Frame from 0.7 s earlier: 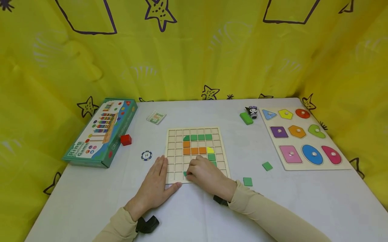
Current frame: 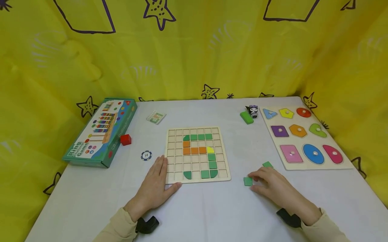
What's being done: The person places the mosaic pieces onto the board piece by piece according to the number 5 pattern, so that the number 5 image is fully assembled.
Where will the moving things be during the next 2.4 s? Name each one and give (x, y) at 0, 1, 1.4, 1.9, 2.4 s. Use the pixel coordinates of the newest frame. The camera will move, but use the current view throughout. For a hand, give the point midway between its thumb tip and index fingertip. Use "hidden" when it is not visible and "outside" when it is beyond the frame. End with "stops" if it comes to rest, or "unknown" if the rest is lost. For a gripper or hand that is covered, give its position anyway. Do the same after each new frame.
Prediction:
green square mosaic tile: (248, 182) (196, 175) stops
right hand: (251, 182) (199, 177) (202, 180) (260, 165) unknown

